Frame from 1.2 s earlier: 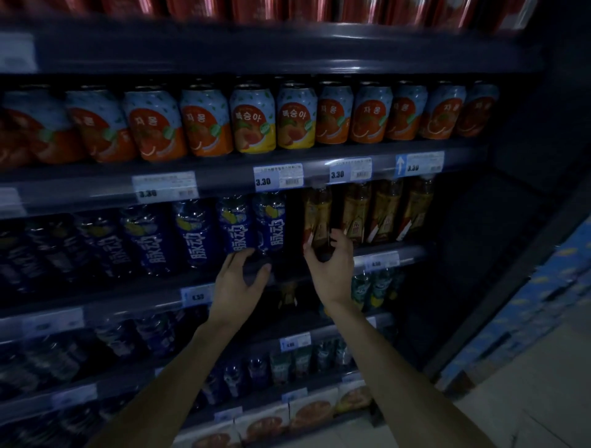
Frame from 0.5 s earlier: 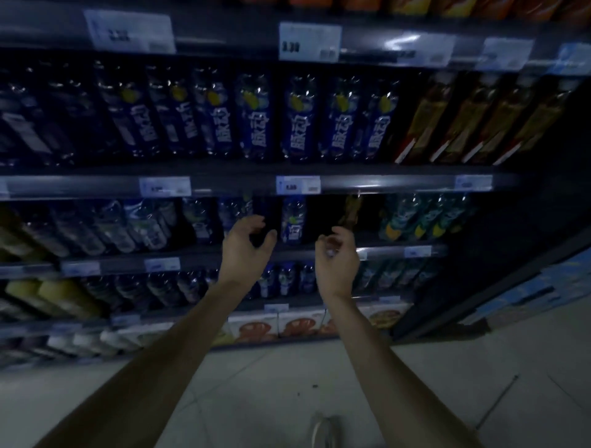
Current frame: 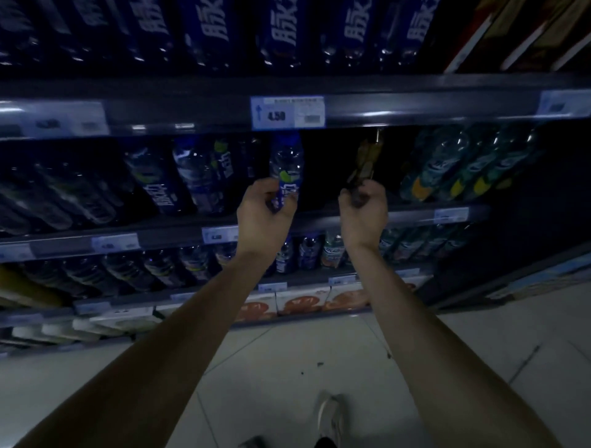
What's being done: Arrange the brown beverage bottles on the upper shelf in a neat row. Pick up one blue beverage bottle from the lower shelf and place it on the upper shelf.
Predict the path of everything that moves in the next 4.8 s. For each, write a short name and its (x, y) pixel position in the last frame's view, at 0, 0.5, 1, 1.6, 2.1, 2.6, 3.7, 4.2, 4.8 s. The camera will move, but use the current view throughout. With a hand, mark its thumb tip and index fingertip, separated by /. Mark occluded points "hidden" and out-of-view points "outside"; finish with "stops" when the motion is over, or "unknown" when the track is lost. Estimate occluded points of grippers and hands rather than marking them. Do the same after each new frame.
brown tea bottle with white cap: (366, 163) (368, 161) (370, 168) (404, 192) (528, 91) outside outside outside outside
left hand: (292, 193)/(278, 182) (335, 180)/(324, 169) (344, 179)/(331, 165) (356, 185)/(337, 168) (379, 121)/(347, 93) (392, 67)/(345, 37) (374, 89)/(344, 57) (374, 89)/(344, 56) (369, 92)/(344, 61)
right hand: (344, 193)/(357, 188) (348, 170)/(378, 159) (351, 177)/(374, 165) (381, 212)/(408, 194) (460, 137)/(522, 102) outside (527, 2)/outside outside (499, 2)/outside

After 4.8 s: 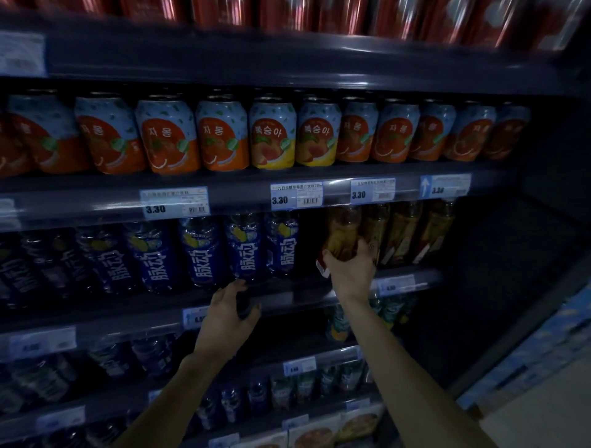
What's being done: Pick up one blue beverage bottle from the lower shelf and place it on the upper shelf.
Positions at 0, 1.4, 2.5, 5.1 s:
left hand: (258, 302)/(245, 280) (258, 301)/(243, 279) (210, 338)/(191, 308) (194, 355)/(183, 322)
right hand: (326, 248)/(352, 237) (326, 252)/(353, 242) (232, 354)/(248, 337) (197, 357)/(218, 334)

